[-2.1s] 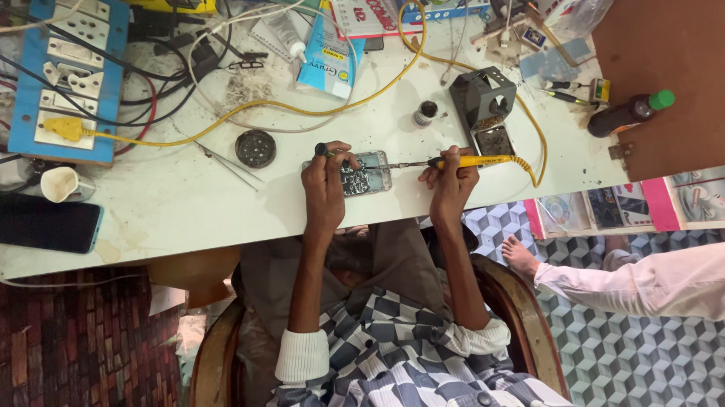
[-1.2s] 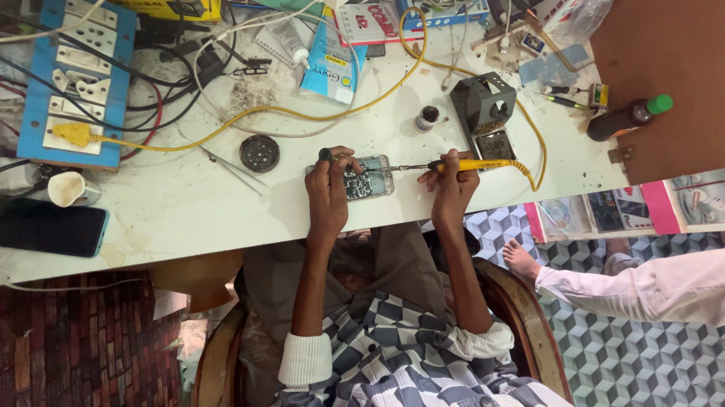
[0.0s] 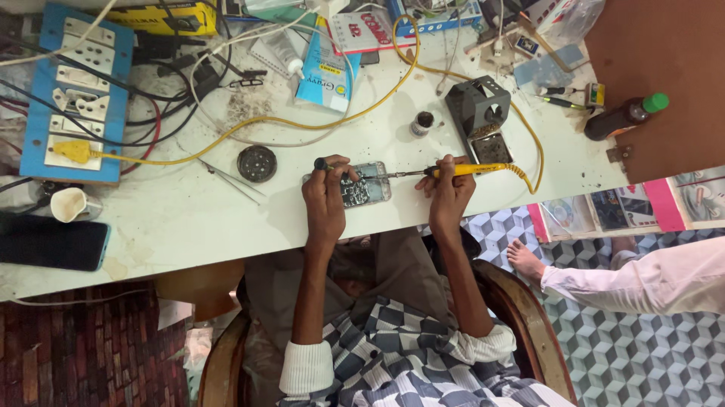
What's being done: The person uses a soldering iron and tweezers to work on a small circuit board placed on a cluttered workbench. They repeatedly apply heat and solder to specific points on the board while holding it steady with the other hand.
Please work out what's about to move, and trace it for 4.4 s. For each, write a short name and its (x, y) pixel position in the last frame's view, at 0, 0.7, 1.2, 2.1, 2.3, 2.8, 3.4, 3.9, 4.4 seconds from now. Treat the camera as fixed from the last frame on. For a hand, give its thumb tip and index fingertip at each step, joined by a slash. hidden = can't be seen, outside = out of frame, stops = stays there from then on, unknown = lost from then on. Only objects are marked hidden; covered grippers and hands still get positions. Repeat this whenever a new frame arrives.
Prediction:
green and black precision screwdriver: (332, 168) (330, 166) (330, 165) (329, 166) (330, 165) (331, 165) (330, 164) (329, 166) (315, 167)
left hand: (337, 163)/(347, 162) (335, 160)/(346, 159) (335, 161)/(345, 160) (336, 162)/(345, 162) (336, 162)/(346, 159) (335, 161)/(345, 160) (333, 161)/(345, 160) (336, 162)/(345, 161) (321, 165)/(339, 160)

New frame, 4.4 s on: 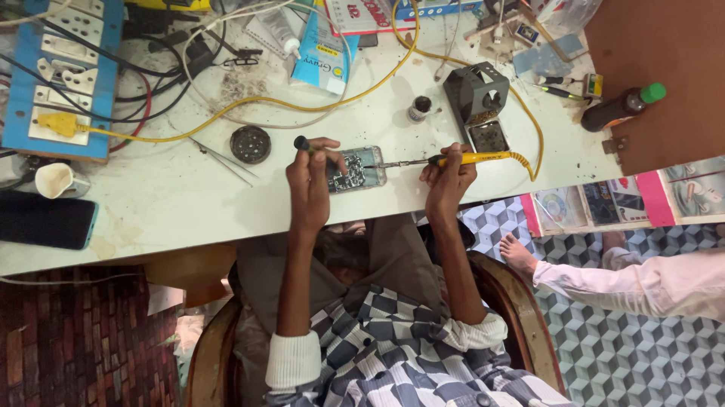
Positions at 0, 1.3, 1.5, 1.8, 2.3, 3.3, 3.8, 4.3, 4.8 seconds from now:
green and black precision screwdriver: (315, 150) (308, 193) (314, 197) (329, 190) (311, 146) (322, 145) (315, 148) (307, 155) (304, 162)
left hand: (321, 148)/(339, 144) (332, 192)/(290, 182) (338, 202)/(303, 204) (343, 189)/(319, 195) (308, 142)/(321, 137) (327, 149)/(336, 145) (321, 151)/(327, 146) (296, 150)/(312, 143) (295, 159)/(306, 152)

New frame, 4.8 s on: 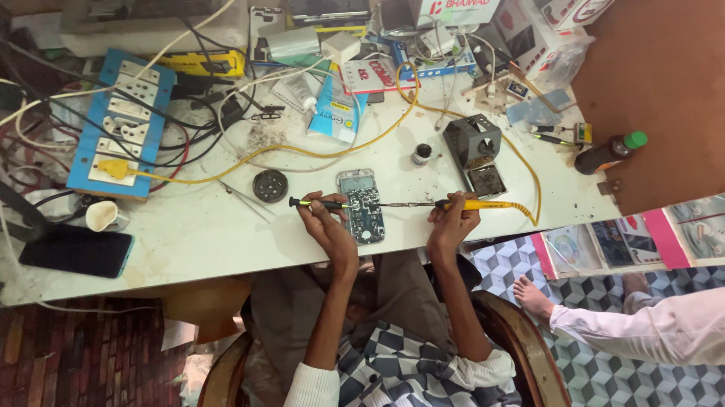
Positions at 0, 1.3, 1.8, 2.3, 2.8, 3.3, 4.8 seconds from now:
green and black precision screwdriver: (321, 205) (336, 186) (332, 188) (335, 191) (336, 196) stops
left hand: (313, 202)/(323, 195) (339, 183)/(349, 178) (336, 186)/(340, 183) (345, 191)/(343, 186) (348, 196)/(311, 172) (350, 191)/(334, 175) (349, 194)/(333, 177)

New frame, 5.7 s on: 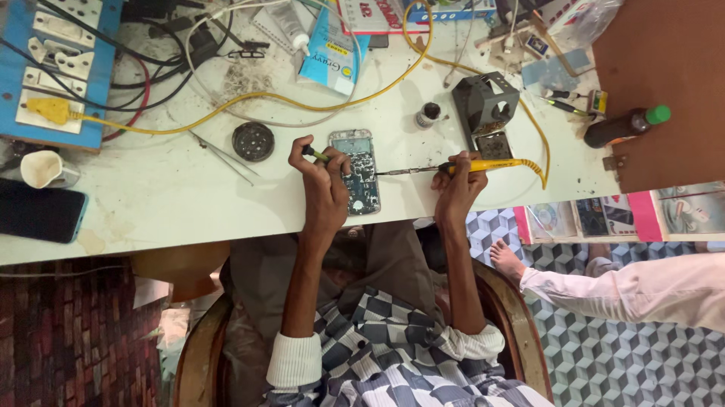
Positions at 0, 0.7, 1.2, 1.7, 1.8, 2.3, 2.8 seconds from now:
left hand: (335, 160)/(317, 139) (346, 145)/(333, 134) (345, 153)/(330, 133) (336, 149)/(325, 127) (338, 147)/(326, 127) (338, 150)/(326, 131) (340, 156)/(325, 133)

